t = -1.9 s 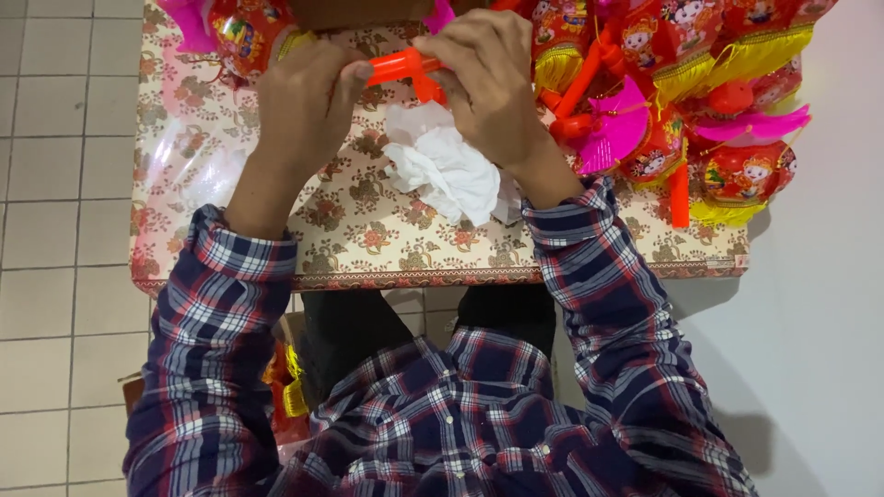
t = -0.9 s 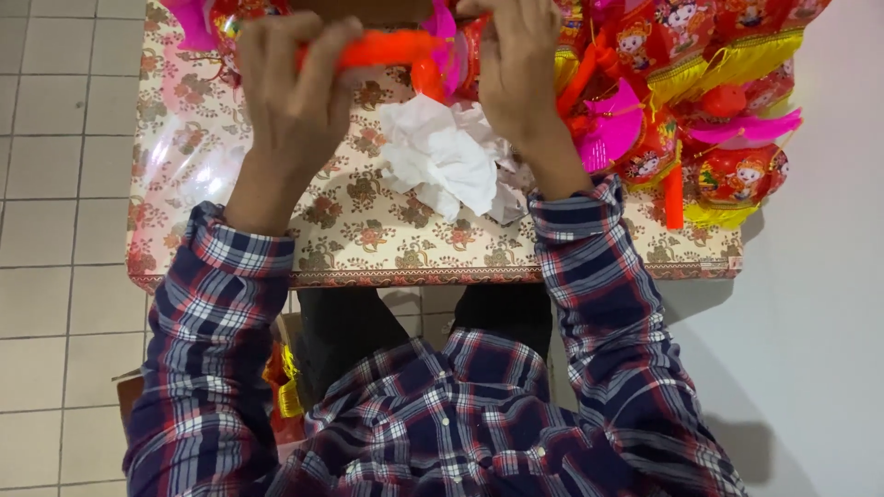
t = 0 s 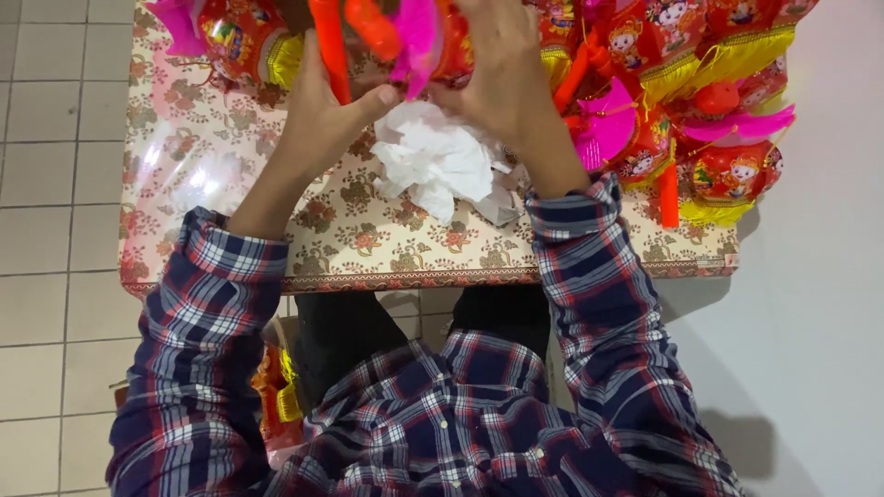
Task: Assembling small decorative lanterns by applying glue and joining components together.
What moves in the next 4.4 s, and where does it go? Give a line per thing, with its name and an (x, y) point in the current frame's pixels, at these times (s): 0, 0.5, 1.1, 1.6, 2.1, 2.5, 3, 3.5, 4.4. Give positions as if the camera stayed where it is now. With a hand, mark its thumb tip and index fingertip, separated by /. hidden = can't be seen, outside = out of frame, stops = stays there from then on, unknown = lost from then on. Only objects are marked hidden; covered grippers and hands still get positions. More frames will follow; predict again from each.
red lantern with pink top and yellow tassel: (450, 44) (389, 53) (314, 14) (334, 26) (346, 34) (341, 31) (371, 42) (407, 103) (399, 84)
orange-red plastic lantern handle: (331, 44) (283, 30) (194, 23) (208, 33) (218, 38) (216, 38) (276, 54) (370, 145) (381, 166)
crumpled white tissue: (439, 160) (439, 160) (435, 186) (400, 152) (413, 111) (360, 161) (472, 57) (457, 69) (449, 80)
left hand: (400, 88)/(362, 30) (353, 59)/(338, 50) (250, 20)/outside (285, 46)/(291, 29) (290, 59)/(306, 75) (292, 57)/(278, 51) (367, 68)/(345, 62) (428, 150)/(377, 94) (425, 145)/(383, 121)
right hand: (404, 83)/outside (380, 111)/(403, 35) (398, 177)/(406, 136) (381, 156)/(383, 82) (414, 88)/(413, 58) (385, 171)/(365, 127) (478, 62)/(464, 48) (434, 69)/(428, 49) (383, 130)/(412, 39)

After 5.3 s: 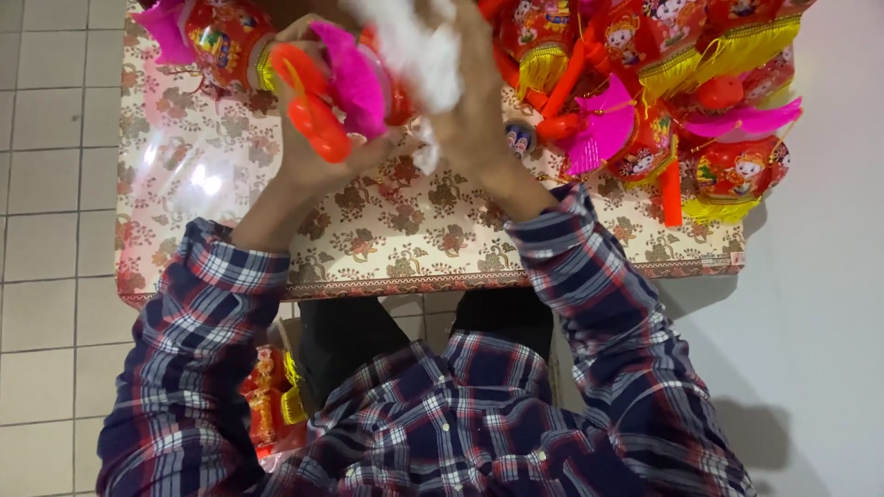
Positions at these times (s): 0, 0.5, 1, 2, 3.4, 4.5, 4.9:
red lantern with pink top and yellow tassel: (380, 80) (383, 66) (375, 18) (427, 85) (296, 20) (666, 103) outside
orange-red plastic lantern handle: (307, 99) (257, 49) (254, 42) (335, 59) (148, 31) (490, 16) (773, 84)
crumpled white tissue: (420, 58) (439, 62) (415, 99) (506, 67) (365, 130) (416, 146) (416, 146)
left hand: (396, 125)/(320, 32) (375, 94)/(339, 62) (360, 79)/(341, 53) (366, 118)/(412, 84) (252, 29)/(250, 33) (474, 66)/(487, 55) (782, 102)/(791, 17)
right hand: (402, 73)/outside (431, 53)/(430, 26) (405, 90)/(437, 51) (493, 98)/(503, 60) (421, 148)/(384, 98) (641, 151)/(738, 85) outside

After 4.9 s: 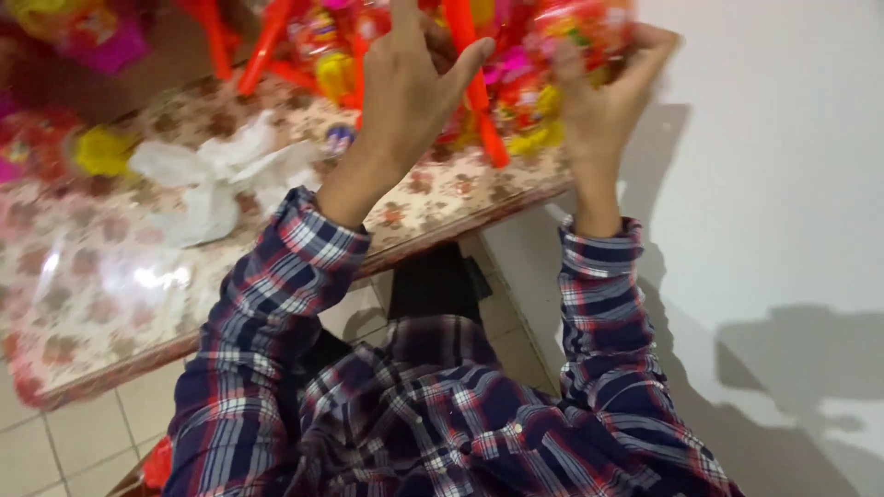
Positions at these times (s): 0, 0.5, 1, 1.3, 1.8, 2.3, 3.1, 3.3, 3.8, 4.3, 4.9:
red lantern with pink top and yellow tassel: (583, 30) (509, 52) (500, 81) (498, 92) (500, 99) (495, 98) (513, 94) stops
orange-red plastic lantern handle: (461, 34) (465, 50) (438, 34) hidden hidden hidden hidden hidden hidden hidden hidden
red lantern with pink top and yellow tassel: (39, 146) (39, 146) (39, 146) (39, 146) (39, 146) (39, 146) (39, 146) (56, 127) (112, 117) (109, 100) (203, 36)
orange-red plastic lantern handle: hidden hidden hidden hidden hidden hidden hidden hidden hidden (58, 161) (126, 127)
left hand: (481, 45)/outside (498, 58)/outside (478, 75)/(445, 18) (470, 67)/(452, 34) (460, 79)/(447, 63) (455, 89)/(443, 71) (174, 134)/(164, 149) (116, 156)/(53, 114) (172, 136)/(47, 86) (158, 182)/outside (130, 136)/(113, 124)
right hand: (557, 53)/(614, 43) (525, 73)/(540, 63) (499, 95)/(536, 42) (502, 103)/(529, 49) (500, 93)/(516, 50) (496, 89)/(511, 55) (207, 144)/(213, 125) (162, 172)/(142, 132) (171, 175)/(103, 82) (118, 154)/(79, 47) (187, 58)/outside

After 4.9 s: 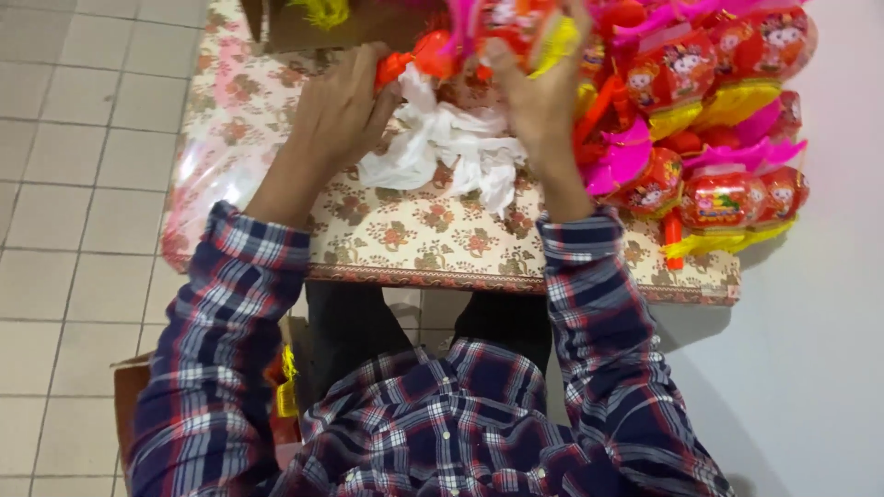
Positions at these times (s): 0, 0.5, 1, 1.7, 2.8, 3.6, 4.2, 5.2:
red lantern with pink top and yellow tassel: (514, 28) (481, 41) stops
orange-red plastic lantern handle: (395, 66) (401, 117) (382, 71) (395, 120) (418, 114) (421, 102) stops
left hand: (397, 76)/(384, 58) (418, 143)/(414, 117) (386, 95)/(396, 82) (406, 138)/(409, 97) (419, 120)/(414, 104) (424, 104)/(415, 92) (419, 113)/(405, 89) (423, 110)/(404, 91)
right hand: (493, 40)/outside (472, 52)/(525, 16) (470, 61)/(533, 11) (421, 162)/(430, 155) (424, 115)/(437, 110) (442, 109)/(438, 103) (437, 110)/(435, 99) (437, 109)/(431, 93)

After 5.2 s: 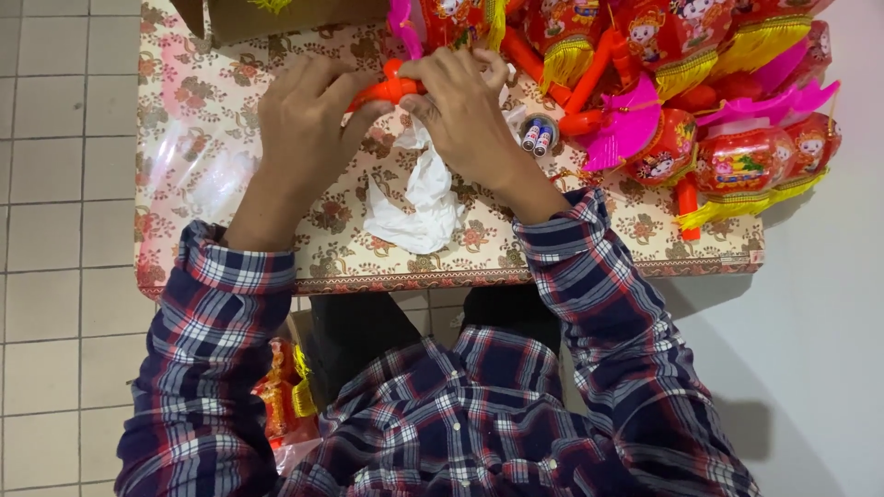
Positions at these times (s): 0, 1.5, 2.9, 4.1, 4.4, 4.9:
orange-red plastic lantern handle: (384, 92) (390, 89) (340, 82) (413, 70) (404, 73) (413, 87)
blue and white battery: (532, 135) (532, 135) hidden (536, 74) (442, 71) (436, 82)
blue and white battery: (544, 139) (544, 139) hidden (537, 104) (453, 103) (441, 111)
left hand: (393, 100)/(369, 80) (379, 90)/(373, 78) (342, 106)/(355, 79) (404, 85)/(418, 66) (398, 89)/(414, 72) (405, 96)/(421, 80)
right hand: (407, 99)/(401, 77) (403, 94)/(395, 72) (432, 104)/(423, 86) (545, 93)/(554, 63) (455, 86)/(465, 52) (439, 105)/(449, 63)

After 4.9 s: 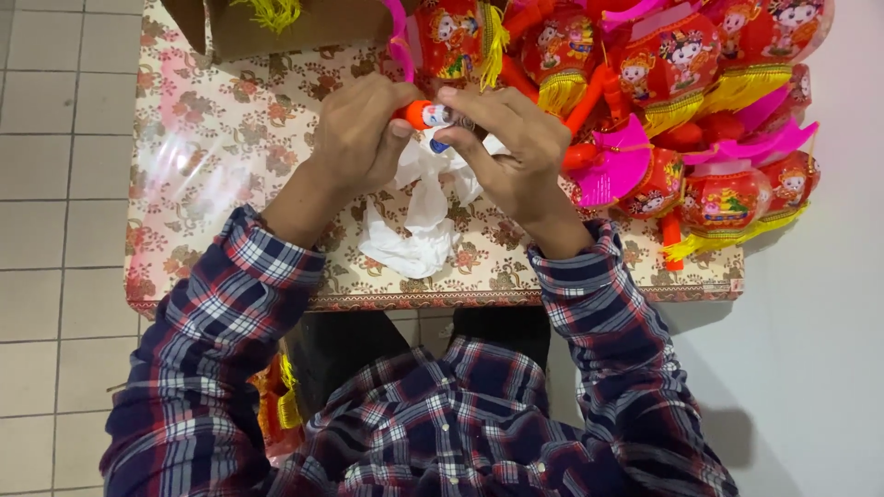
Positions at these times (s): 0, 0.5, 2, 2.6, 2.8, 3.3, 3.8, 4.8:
orange-red plastic lantern handle: (413, 115) (421, 123) (358, 138) (371, 136) (368, 147) (356, 141) (373, 132) (361, 132)
blue and white battery: (441, 142) (455, 126) hidden hidden hidden hidden hidden hidden
left hand: (406, 125)/(421, 107) (414, 130)/(423, 115) (361, 154)/(351, 137) (363, 137)/(368, 133) (353, 142)/(358, 167) (372, 167)/(362, 136) (361, 127)/(341, 149) (370, 150)/(347, 134)
right hand: (439, 134)/(450, 96) (455, 140)/(478, 127) (393, 140)/(379, 126) (389, 140)/(379, 127) (385, 145)/(375, 135) (389, 145)/(382, 128) (389, 138)/(382, 119) (392, 130)/(387, 115)

